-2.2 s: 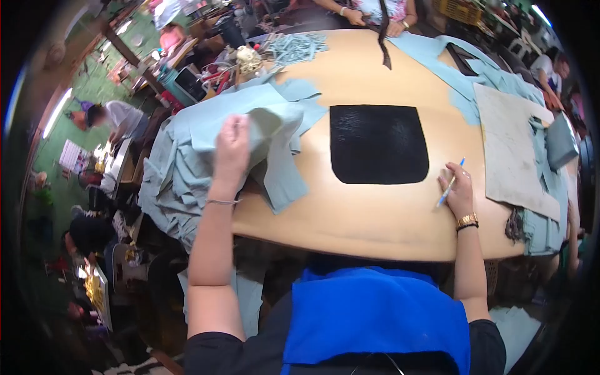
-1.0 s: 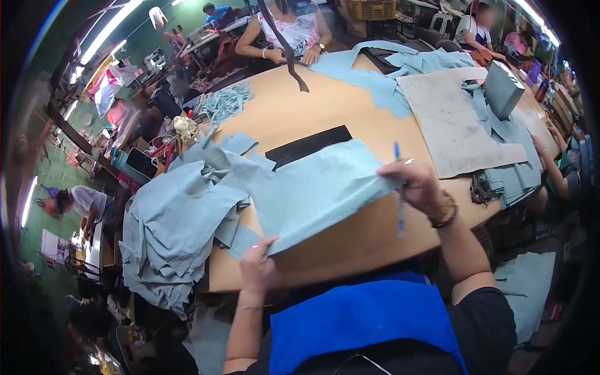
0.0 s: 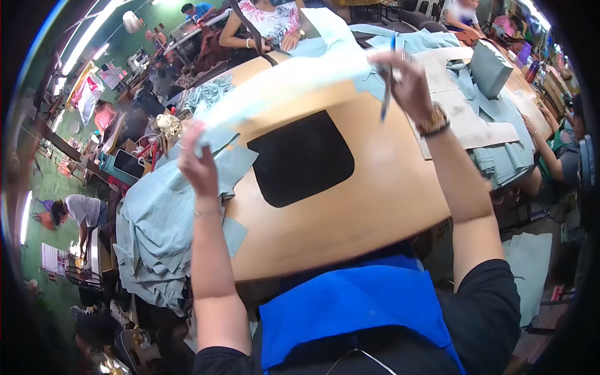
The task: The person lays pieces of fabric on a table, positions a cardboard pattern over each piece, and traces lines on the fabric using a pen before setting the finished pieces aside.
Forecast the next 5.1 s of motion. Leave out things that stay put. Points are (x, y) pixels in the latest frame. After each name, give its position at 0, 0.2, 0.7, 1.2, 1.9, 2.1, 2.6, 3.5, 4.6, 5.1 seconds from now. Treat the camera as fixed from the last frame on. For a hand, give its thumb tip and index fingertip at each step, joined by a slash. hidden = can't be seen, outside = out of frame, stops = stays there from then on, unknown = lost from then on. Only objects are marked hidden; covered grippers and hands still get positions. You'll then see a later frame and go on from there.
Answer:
blue ballpoint pen: (388, 80) (390, 160) (418, 202) (443, 165) (486, 71) (459, 97) (435, 134) (412, 164) (404, 160) (418, 164)
cardboard pattern: (448, 98) (448, 98) (448, 98) (433, 102) (380, 109) (338, 170) (344, 159) (319, 192) (331, 189) (318, 195)
light blue fabric piece: (291, 84) (318, 143) (320, 194) (322, 193) (337, 105) stops
left hand: (204, 138)/(203, 125) (257, 207)/(263, 195) (274, 255)/(282, 244) (275, 258)/(281, 248) (269, 205)/(269, 190) (269, 180)/(285, 169) (293, 170)/(307, 163) (254, 220)/(246, 216) (254, 217)/(240, 209) (254, 219)/(241, 209)
right hand: (378, 66)/(372, 59) (389, 153)/(383, 149) (414, 194)/(412, 188) (471, 134)/(471, 140) (447, 53)/(434, 44) (416, 81)/(399, 70) (396, 92)/(382, 85) (390, 161)/(397, 143) (392, 162)/(398, 151) (400, 161)/(401, 151)

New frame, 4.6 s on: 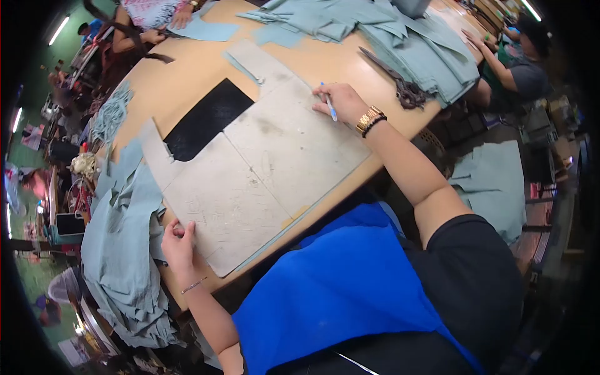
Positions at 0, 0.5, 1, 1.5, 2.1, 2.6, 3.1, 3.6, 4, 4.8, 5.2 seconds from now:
blue ballpoint pen: (329, 102) (347, 102) (348, 99) (346, 103) (343, 101) (315, 95) (245, 106) (238, 114) stops
left hand: (192, 224)/(177, 221) (193, 226)/(178, 220) (194, 226)/(178, 221) (192, 225)/(179, 218) (186, 223)/(176, 218) (224, 155)/(214, 140) (226, 158)/(215, 141) (225, 159)/(217, 148) (225, 159)/(217, 148) (224, 159)/(216, 148) (219, 169)/(202, 157)
right hand: (315, 109)/(319, 95) (325, 105)/(323, 93) (323, 103)/(321, 90) (323, 104)/(321, 92) (323, 104)/(322, 94) (292, 93)/(286, 89) (230, 122)/(232, 120) (226, 129)/(228, 127) (224, 129)/(226, 127) (224, 130)/(226, 129) (224, 125)/(225, 124)

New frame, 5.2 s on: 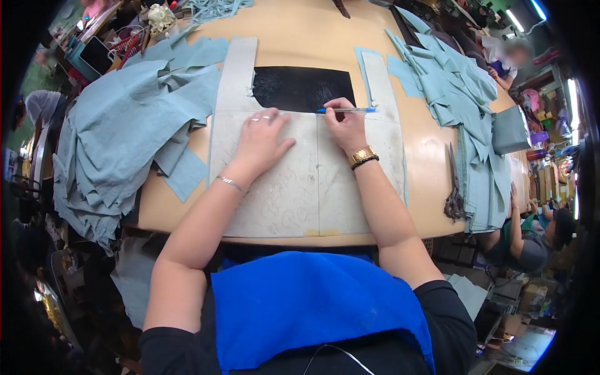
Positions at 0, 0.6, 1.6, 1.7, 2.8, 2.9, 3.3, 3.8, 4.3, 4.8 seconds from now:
blue ballpoint pen: (346, 111) (282, 85) (398, 107) (398, 108) (402, 143) (404, 143) (406, 143) (406, 143) (344, 97) (276, 83)
cardboard pattern: (315, 166) (310, 169) (307, 169) (307, 169) (309, 168) (310, 168) (309, 167) (306, 168) (305, 170) (304, 173)
left hand: (292, 139)/(286, 116) (281, 143)/(265, 116) (283, 143)/(268, 115) unknown
right hand: (326, 110)/(327, 109) (262, 92)/(263, 92) (378, 104)/(380, 107) (378, 104)/(380, 107) (389, 135)/(400, 128) (390, 134)/(400, 128) (390, 134)/(400, 127) (390, 134)/(399, 127) (325, 86)/(319, 81) (256, 94)/(259, 93)

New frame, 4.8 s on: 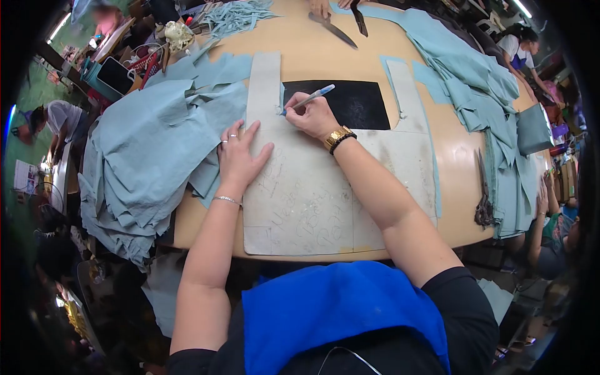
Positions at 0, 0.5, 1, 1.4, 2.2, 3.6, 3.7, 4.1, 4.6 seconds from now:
blue ballpoint pen: (308, 99) (309, 100) (348, 102) (449, 176) (507, 215) (412, 170) (412, 169) (412, 170) (409, 175)
cardboard pattern: (337, 186) (340, 183) (342, 181) (357, 180) (478, 139) stops
light blue fabric piece: (389, 80) (389, 80) (389, 80) (389, 80) (350, 179) (141, 316) (161, 311) (185, 299) (176, 316)
right hand: (289, 112)/(291, 110) (289, 111)/(291, 110) (323, 99)/(318, 98) (437, 166)/(446, 158) (518, 198)/(523, 195) (400, 159)/(403, 145) (400, 159)/(403, 145) (402, 159)/(405, 146) (402, 164)/(405, 152)

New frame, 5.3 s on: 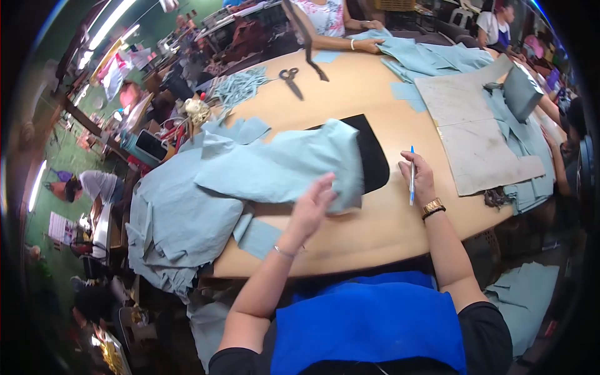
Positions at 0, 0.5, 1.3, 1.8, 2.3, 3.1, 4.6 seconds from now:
blue ballpoint pen: (412, 175) (403, 196) (398, 189) (385, 188) (377, 232) (500, 141) (488, 200)
light blue fabric piece: (281, 169) (301, 173) (310, 205) (309, 212) (310, 203) (348, 182) (360, 198)
left hand: (332, 191)/(332, 181) (323, 215)/(328, 202) (315, 234)/(298, 221) (318, 250)/(319, 244) (310, 229)/(320, 218) (206, 181)/(209, 177) (293, 257)/(301, 248)
right hand: (402, 164)/(404, 154) (387, 188)/(388, 172) (373, 185)/(379, 167) (371, 184)/(382, 167) (366, 223)/(359, 216) (466, 119)/(460, 112) (479, 187)/(491, 177)

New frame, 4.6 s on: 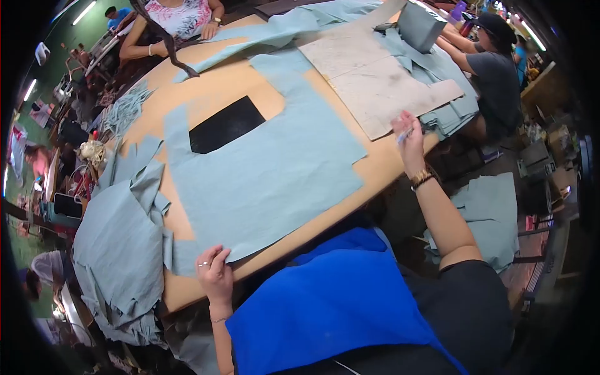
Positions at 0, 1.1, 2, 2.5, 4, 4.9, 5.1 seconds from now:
blue ballpoint pen: (405, 135) (475, 50) (350, 130) (347, 129) (352, 137) (369, 122) (349, 118)
cardboard pattern: (370, 75) (316, 79) (271, 180) stops
light blue fabric piece: (267, 178) (266, 83) stops
left hand: (223, 264)/(226, 253) (207, 219)/(205, 196) (202, 223)/(187, 215) (199, 220)/(185, 212) (198, 220)/(183, 213) (235, 165)/(227, 147) (246, 159)/(237, 139)
right hand: (391, 125)/(402, 112) outside (333, 133)/(340, 117) (331, 134)/(339, 117) (343, 131)/(343, 124) (354, 101)/(338, 109) (331, 105)/(321, 109)

